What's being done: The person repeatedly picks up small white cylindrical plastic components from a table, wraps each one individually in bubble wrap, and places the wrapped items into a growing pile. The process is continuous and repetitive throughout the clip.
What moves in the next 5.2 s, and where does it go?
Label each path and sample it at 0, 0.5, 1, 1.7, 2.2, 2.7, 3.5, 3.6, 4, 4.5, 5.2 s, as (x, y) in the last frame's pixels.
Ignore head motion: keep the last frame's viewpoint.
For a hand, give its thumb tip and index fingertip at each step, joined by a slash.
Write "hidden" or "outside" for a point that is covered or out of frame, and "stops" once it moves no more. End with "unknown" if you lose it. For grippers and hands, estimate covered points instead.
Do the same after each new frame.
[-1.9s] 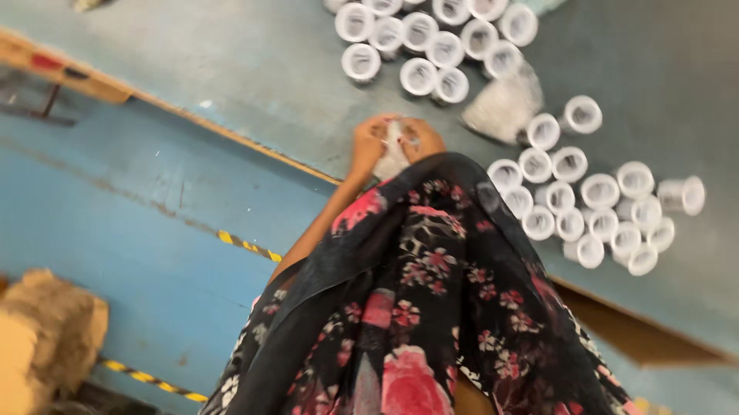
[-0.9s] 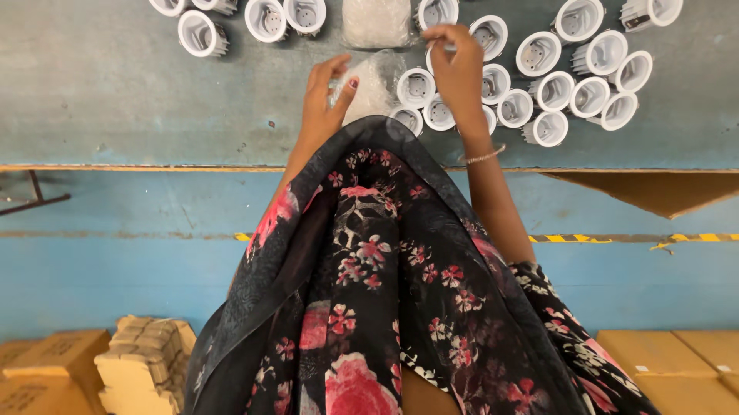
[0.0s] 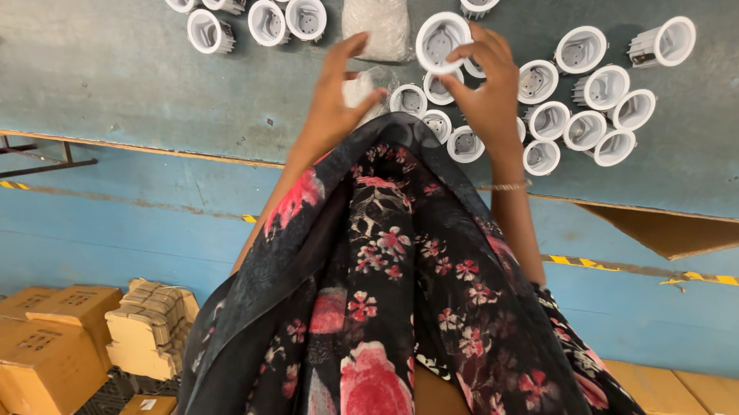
white cylindrical plastic housing: (443, 43) (435, 121) (417, 129) (412, 136) (403, 125) (401, 127) (274, 33) (266, 33) (229, 80) (221, 61) (222, 55)
white cylindrical plastic housing: (477, 63) (477, 63) (477, 63) (477, 63) (477, 63) (477, 63) (477, 63) (477, 63) (477, 63) (477, 63) (450, 44)
left hand: (384, 97)/(365, 34) (436, 152)/(444, 75) (422, 163)/(424, 86) (416, 168)/(420, 94) (413, 156)/(411, 84) (407, 161)/(400, 92) (299, 53)/(268, 22) (289, 48)/(261, 22) (261, 79)/(225, 73) (251, 60)/(196, 62) (310, 98)/(239, 45)
right hand: (437, 81)/(454, 62) (436, 160)/(496, 86) (418, 171)/(473, 91) (420, 177)/(459, 131) (438, 150)/(429, 99) (427, 110)/(427, 114) (412, 100)/(401, 105) (412, 105)/(402, 110) (424, 109)/(418, 112) (490, 65)/(488, 62) (455, 50)/(463, 51)

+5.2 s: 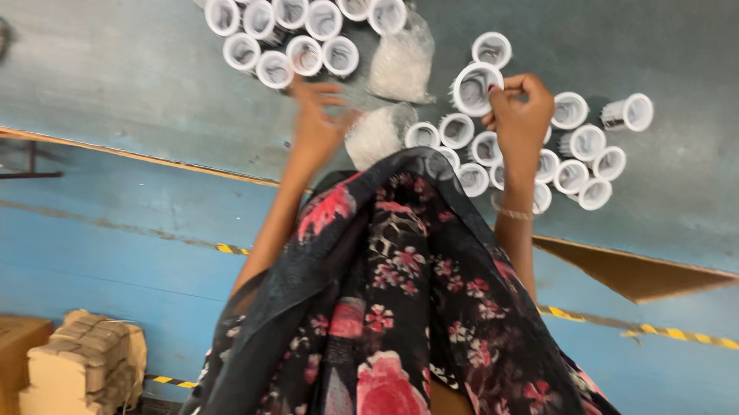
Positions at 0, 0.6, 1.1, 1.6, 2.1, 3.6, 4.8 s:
white cylindrical plastic housing: (477, 89) (420, 154) (411, 158) (402, 157) (500, 94) (507, 89) (507, 89)
white cylindrical plastic housing: (421, 138) (421, 138) (421, 138) (421, 138) (421, 138) (407, 159) (528, 120)
left hand: (355, 117)/(301, 64) (428, 193)/(428, 123) (417, 202)/(411, 139) (413, 189)/(408, 127) (405, 220)/(416, 208) (429, 184)/(416, 112) (458, 141)/(466, 90)
right hand: (490, 90)/(496, 92) (468, 157)/(455, 150) (448, 186)/(441, 159) (417, 166)/(428, 153) (514, 91)/(518, 93) (465, 125)/(430, 129) (550, 121)/(558, 119)

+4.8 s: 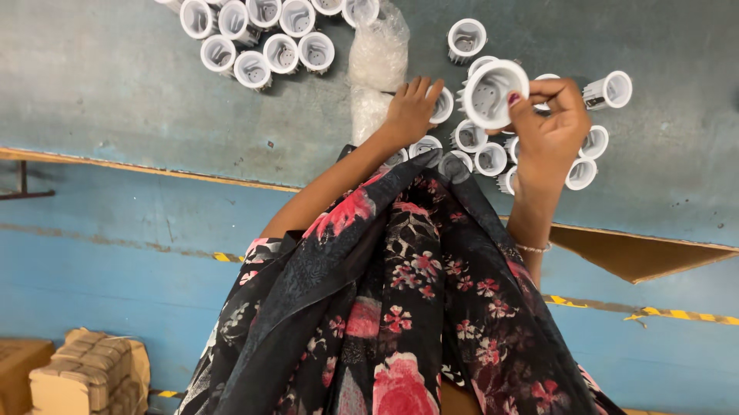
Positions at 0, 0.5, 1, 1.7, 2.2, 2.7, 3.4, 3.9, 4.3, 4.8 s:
white cylindrical plastic housing: (495, 93) (447, 127) (422, 151) (415, 182) (546, 88) (533, 58) stops
white cylindrical plastic housing: (438, 105) hidden hidden (446, 120) stops
white cylindrical plastic housing: (610, 90) (610, 90) (610, 90) (610, 90) (610, 90) (610, 90) (617, 81) (624, 105) (607, 121) (595, 143)
left hand: (438, 128)/(442, 76) (455, 163)/(462, 85) (428, 189)/(432, 123) (407, 213)/(431, 162) (445, 199)/(455, 142) (548, 197)/(552, 171) (586, 193)/(581, 170) (595, 189)/(594, 159) (603, 179)/(609, 142) (643, 178)/(629, 124)
right hand: (516, 93)/(524, 90) (469, 130)/(480, 115) (446, 160)/(447, 145) (436, 202)/(442, 183) (567, 83)/(577, 87) unknown

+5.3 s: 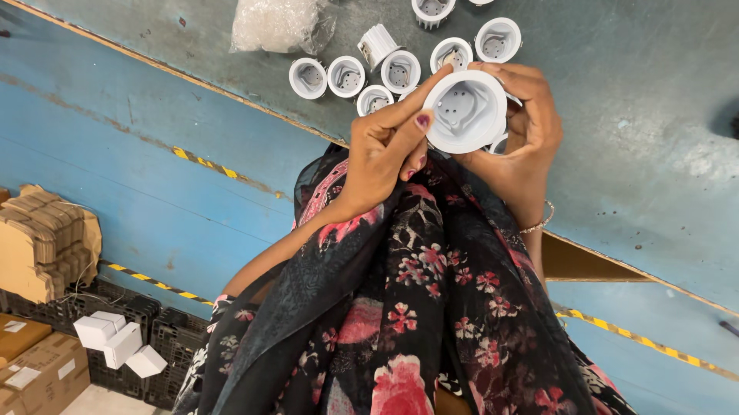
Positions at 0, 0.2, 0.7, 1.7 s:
white cylindrical plastic housing: (464, 112) (463, 114) (466, 117) (491, 73)
left hand: (426, 114)/(443, 76) (406, 101)/(443, 76) (409, 132)/(424, 88) (357, 99)/(330, 59)
right hand: (445, 137)/(490, 82) (444, 146)/(484, 90) (433, 145)/(470, 97) (441, 110)/(475, 60)

